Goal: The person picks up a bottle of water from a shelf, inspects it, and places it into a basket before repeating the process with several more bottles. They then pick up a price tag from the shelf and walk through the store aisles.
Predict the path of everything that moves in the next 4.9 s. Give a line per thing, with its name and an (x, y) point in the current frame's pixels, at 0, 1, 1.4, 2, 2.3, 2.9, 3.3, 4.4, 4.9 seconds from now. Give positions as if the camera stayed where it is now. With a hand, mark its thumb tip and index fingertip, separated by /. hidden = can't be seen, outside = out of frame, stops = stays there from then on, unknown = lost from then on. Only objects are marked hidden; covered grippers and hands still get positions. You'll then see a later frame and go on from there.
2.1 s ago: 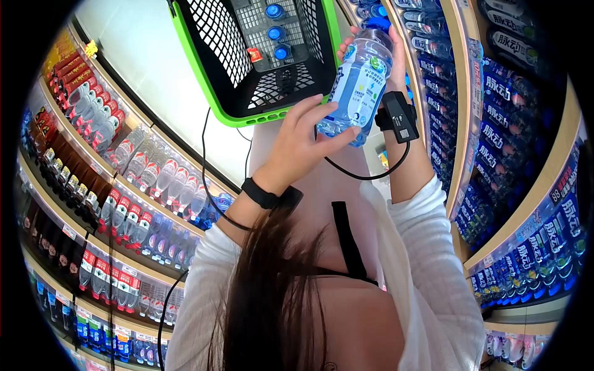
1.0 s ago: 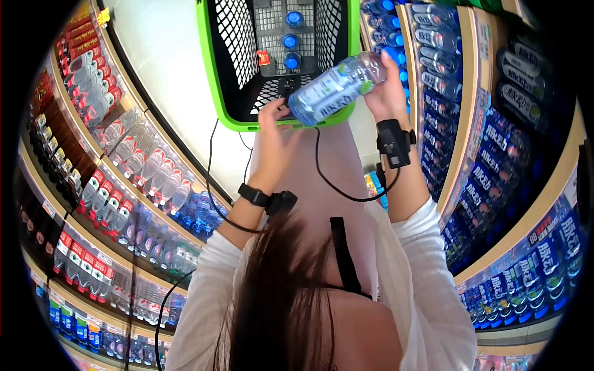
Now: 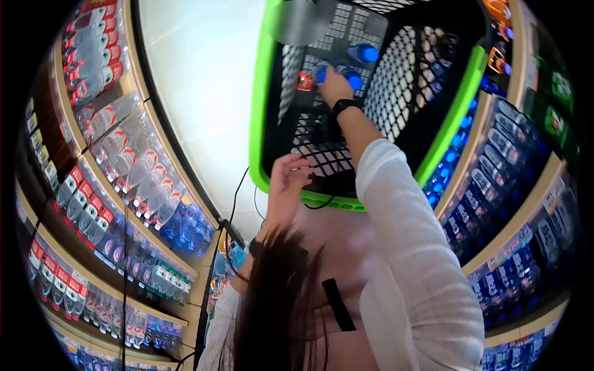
blue-capped Mizone drink bottle: hidden hidden (576, 218) (540, 296) (491, 306) (467, 319) (477, 310) (479, 301) (482, 286)
left hand: (302, 171)/(298, 157) (556, 240)/(568, 228) (567, 235)/(579, 211) (534, 309)/(547, 282) (492, 319)/(495, 289) (473, 323)/(475, 306) (488, 318)/(489, 298) (477, 307)/(483, 305) (486, 303)/(492, 295)
right hand: (322, 81)/(328, 73) (498, 278)/(498, 270) (491, 279)/(492, 271) (506, 272)/(505, 264) (535, 282)/(535, 265) (526, 286)/(515, 287) (533, 272)/(524, 274) (525, 263)/(523, 259) (518, 238)/(513, 237)

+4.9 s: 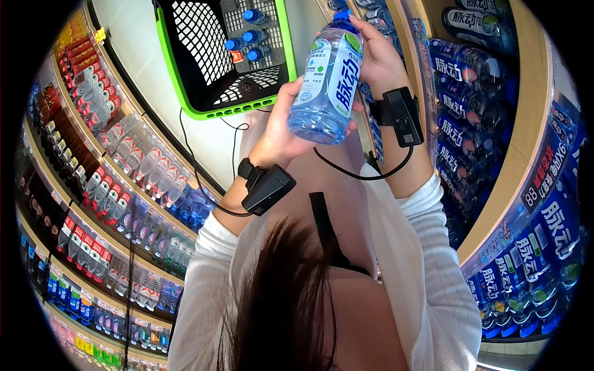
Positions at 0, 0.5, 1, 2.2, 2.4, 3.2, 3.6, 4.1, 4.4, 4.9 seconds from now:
blue-capped Mizone drink bottle: (329, 80) (325, 75) (332, 76) (305, 62) (304, 60) (273, 61) (234, 66) (199, 92) (182, 101) (167, 116)
left hand: (298, 73)/(346, 78) (329, 104)/(309, 84) (324, 109)/(305, 80) (313, 97)/(284, 74) (315, 93)/(285, 71) (281, 102)/(257, 71) (242, 112)/(228, 78) (198, 150)/(194, 97) (192, 146)/(187, 101) (192, 138)/(187, 103)
right hand: (353, 18)/(339, 21) (348, 18)/(328, 18) (361, 16)/(338, 17) (321, 1)/(296, 9) (318, 3)/(295, 11) (288, 6)/(269, 16) (245, 9)/(228, 20) (215, 26)/(200, 40) (178, 60)/(176, 57) (137, 142)/(138, 107)

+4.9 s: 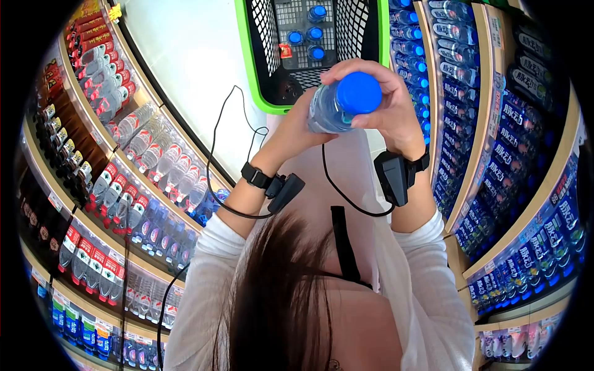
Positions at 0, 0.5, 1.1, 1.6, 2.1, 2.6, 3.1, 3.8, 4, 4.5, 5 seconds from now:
blue-capped Mizone drink bottle: (340, 104) (333, 86) (337, 70) (340, 73) (345, 72) (335, 73) (334, 73) (305, 25) (282, 15) (292, 21) (298, 21)
left hand: (336, 136)/(330, 93) (331, 124)/(327, 85) (301, 78)/(306, 57) (313, 106)/(310, 65) (324, 117)/(310, 63) (327, 124)/(311, 76) (332, 123)/(316, 81) (264, 98)/(256, 80) (243, 103)/(237, 89) (241, 109)/(239, 100) (256, 61)/(257, 58)
right hand: (350, 130)/(337, 78) (333, 71)/(326, 44) (355, 28)/(340, 31) (370, 23)/(344, 26) (384, 16)/(354, 13) (368, 25)/(338, 21) (355, 17)/(326, 20) outside (277, 12)/(297, 0) (287, 23)/(297, 15) (305, 14)/(312, 11)

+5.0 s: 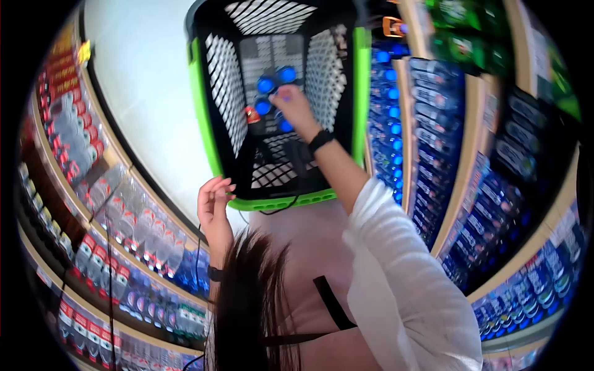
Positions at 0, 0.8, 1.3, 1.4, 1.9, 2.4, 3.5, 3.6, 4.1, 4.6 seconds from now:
blue-capped Mizone drink bottle: (515, 158) (521, 166) (521, 167) (526, 166) (526, 217) (405, 276) (334, 295) (331, 294) (341, 318) (346, 285)
left hand: (220, 188)/(221, 177) (513, 177)/(523, 155) (515, 171)/(524, 158) (519, 175)/(527, 156) (518, 219)/(526, 185) (397, 279)/(389, 235) (320, 297)/(299, 247) (317, 293)/(298, 247) (292, 297)/(320, 265) (311, 278)/(313, 242)
right hand: (272, 97)/(280, 90) (451, 210)/(445, 204) (447, 216)/(441, 212) (445, 215)/(440, 211) (464, 211)/(457, 206) (477, 215)/(454, 190) (399, 205)/(357, 197) (398, 202)/(354, 193) (405, 208)/(366, 214) (386, 168)/(352, 170)

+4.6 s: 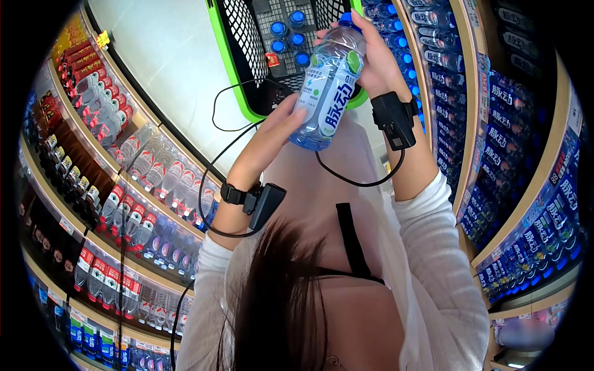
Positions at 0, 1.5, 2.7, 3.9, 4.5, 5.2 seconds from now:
blue-capped Mizone drink bottle: (329, 85) (257, 4) (278, 11) stops
left hand: (306, 110)/(312, 96) (205, 113)/(209, 105) (269, 20)/(273, 21) (514, 47)/(519, 39) (515, 46)/(520, 37) (528, 34)/(521, 17)
right hand: (354, 14)/(330, 25) outside (357, 31)/(351, 31) (465, 131)/(459, 127) (467, 131)/(461, 127) (464, 125)/(459, 121)

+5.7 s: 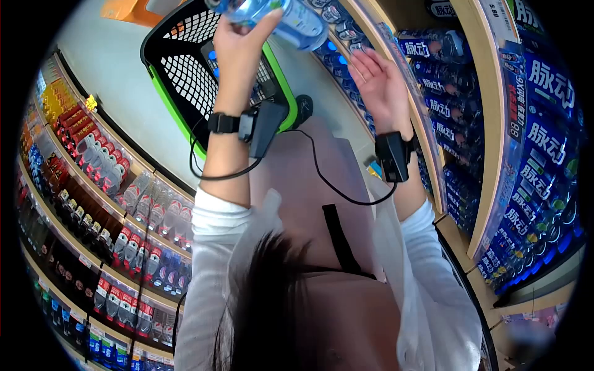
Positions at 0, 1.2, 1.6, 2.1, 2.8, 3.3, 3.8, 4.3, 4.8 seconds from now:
blue-capped Mizone drink bottle: (278, 17) (232, 123) (220, 133) (210, 137) (206, 140) (205, 138) (206, 145) (200, 97) (212, 40)
left hand: (281, 13)/(262, 6) (193, 115)/(219, 108) (206, 140)/(230, 137) (203, 153)/(219, 143) (183, 149)/(212, 134) (190, 149)/(215, 139) (193, 154)/(225, 147) (181, 153)/(192, 143) (179, 130)/(186, 122)
right hand: (380, 57)/(367, 50) (230, 82)/(223, 86) (222, 84)/(205, 98) (215, 94)/(200, 99) (203, 98)/(194, 99) (218, 94)/(205, 96) (203, 90)/(191, 98) (194, 68)/(202, 58) (208, 37)/(221, 24)

